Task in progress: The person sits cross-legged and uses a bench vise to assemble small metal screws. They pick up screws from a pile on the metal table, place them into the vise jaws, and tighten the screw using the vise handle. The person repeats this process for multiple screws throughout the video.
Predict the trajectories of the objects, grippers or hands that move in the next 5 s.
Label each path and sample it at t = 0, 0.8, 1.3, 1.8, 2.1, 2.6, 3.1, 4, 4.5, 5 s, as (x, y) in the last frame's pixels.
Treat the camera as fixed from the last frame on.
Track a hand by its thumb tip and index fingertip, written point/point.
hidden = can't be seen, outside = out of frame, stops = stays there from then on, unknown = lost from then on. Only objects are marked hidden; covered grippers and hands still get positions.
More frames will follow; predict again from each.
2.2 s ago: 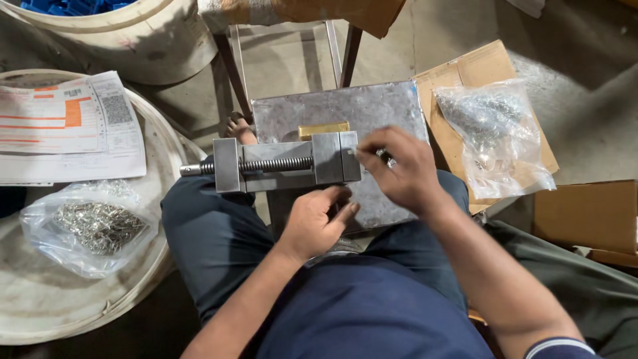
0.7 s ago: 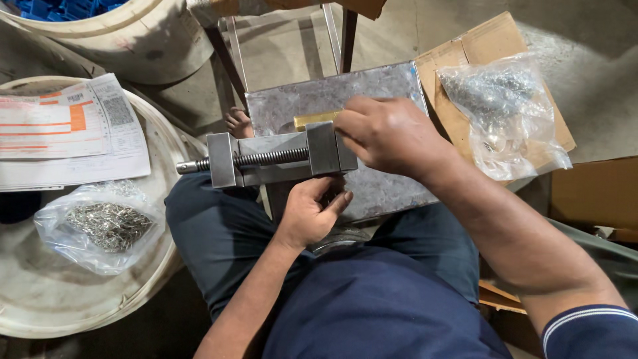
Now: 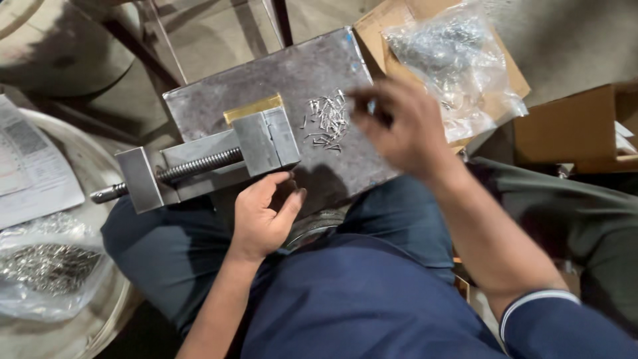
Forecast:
small metal screw: hidden hidden hidden hidden (339, 146) (315, 168) (307, 175) (267, 104) (292, 162) (290, 114)
left hand: (302, 191)/(293, 175) (328, 171)/(321, 157) (329, 155)/(323, 161) (319, 156)/(320, 163) (327, 168)/(327, 151) (313, 178)/(314, 179) (310, 183)/(317, 185) (300, 165)/(308, 175) (303, 172)/(310, 168) (309, 177)/(311, 160)
right hand: (358, 110)/(361, 102) (344, 148)/(351, 145) (362, 147)/(361, 141) (345, 150)/(343, 147) (344, 155)/(346, 149) (326, 167)/(321, 155) (315, 177)/(311, 167) (277, 99)/(277, 93) (301, 167)/(299, 156) (299, 114)/(299, 108)

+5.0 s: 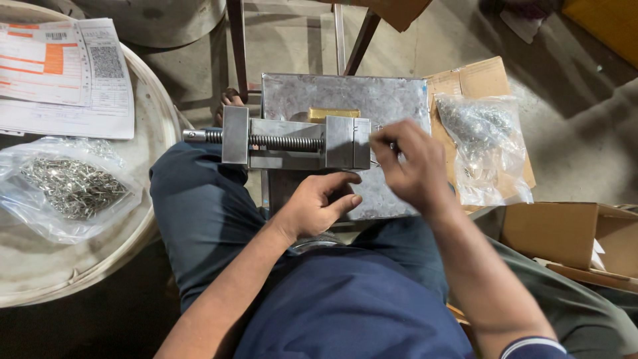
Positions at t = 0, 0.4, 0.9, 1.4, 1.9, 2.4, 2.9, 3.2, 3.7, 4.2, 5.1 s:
small metal screw: (370, 142) (357, 128) (356, 132) (355, 135) (355, 135) (355, 135) hidden hidden hidden hidden hidden
small metal screw: hidden hidden hidden (388, 170) (360, 195) (354, 192) (358, 135) (351, 135) (343, 136) (343, 136) hidden
left hand: (357, 200)/(360, 187) (358, 199)/(360, 188) (355, 198)/(355, 184) (351, 206)/(351, 195) (358, 205)/(351, 201) (350, 202)/(352, 202) (350, 200)/(350, 197) (353, 200)/(354, 196) (349, 202)/(350, 194) (354, 204)/(352, 196) (361, 196)/(359, 188)
right hand: (374, 144)/(376, 140) (365, 129)/(367, 122) (404, 145)/(405, 137) (390, 178)/(391, 172) (363, 198)/(371, 193) (363, 201)/(364, 192) (362, 141)/(366, 137) (357, 144)/(359, 136) (360, 164)/(362, 132) (415, 197)/(425, 171) (399, 178)/(401, 165)

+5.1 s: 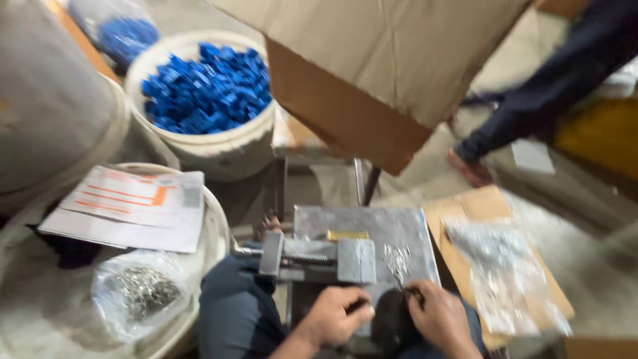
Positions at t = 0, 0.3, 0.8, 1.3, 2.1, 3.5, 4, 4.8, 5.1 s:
small metal screw: (403, 289) (398, 282) (377, 299) (388, 280) (361, 254) (361, 254) hidden hidden hidden
small metal screw: hidden hidden hidden hidden hidden (378, 304) (378, 274) (364, 261) (359, 257)
right hand: (410, 296)/(411, 284) (406, 287)/(402, 272) (382, 289)/(384, 284) (388, 279)/(392, 273) (405, 270)/(407, 265) (386, 304)/(386, 308) (377, 275)/(379, 271) (388, 260)/(386, 252) (414, 297)/(414, 291)

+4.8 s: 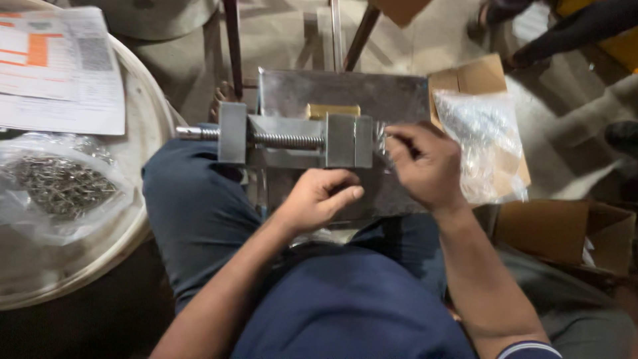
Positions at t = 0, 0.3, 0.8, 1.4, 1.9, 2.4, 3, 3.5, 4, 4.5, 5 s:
small metal screw: hidden hidden hidden hidden (399, 200) (396, 199) (369, 195) (370, 180) (361, 133) (359, 136) (356, 138)
left hand: (360, 191)/(358, 189) (359, 197)/(355, 195) (361, 198)/(358, 194) (365, 199)/(362, 192) (364, 200)/(360, 197) (364, 201)/(361, 196) (369, 204)/(366, 194) (361, 198)/(362, 198) stops
right hand: (392, 140)/(391, 130) (409, 179)/(410, 173) (389, 182)/(397, 178) (400, 170)/(402, 166) (409, 205)/(409, 198) (398, 211)/(401, 202) (380, 192)/(377, 190) (375, 183)/(377, 178) (368, 133)/(371, 130) (390, 147)/(390, 138) (391, 199)/(392, 193)

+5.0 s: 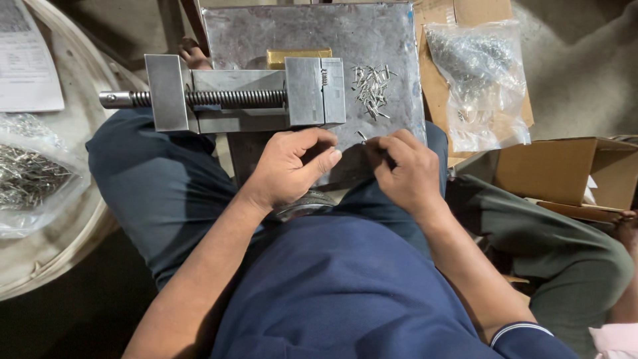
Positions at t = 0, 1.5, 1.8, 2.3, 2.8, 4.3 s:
small metal screw: (365, 144) (335, 85) (330, 82) (328, 71) (326, 65) (350, 141)
left hand: (337, 155)/(336, 147) (339, 150)/(337, 147) (338, 150)/(337, 150) (336, 149)/(336, 148) (336, 148)/(336, 146) (348, 159)/(345, 135)
right hand: (375, 152)/(375, 145) (346, 86)/(352, 82) (339, 83)/(344, 80) (336, 71)/(344, 68) (334, 66)/(342, 63) (367, 139)/(363, 141)

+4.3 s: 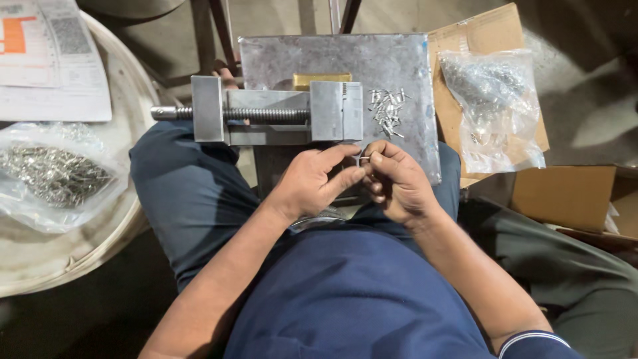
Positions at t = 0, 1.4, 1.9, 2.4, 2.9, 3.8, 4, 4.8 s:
small metal screw: (363, 158) (343, 95) hidden hidden hidden hidden hidden hidden
left hand: (360, 174)/(358, 152) (352, 166)/(352, 159) (347, 170)/(346, 164) (351, 170)/(348, 163) stops
right hand: (379, 156)/(374, 158) (352, 94)/(353, 88) (384, 116)/(394, 81) (363, 184)/(370, 132) (401, 160)/(400, 148) (379, 155)/(391, 144) (372, 164)/(385, 158) (384, 160)/(378, 144)

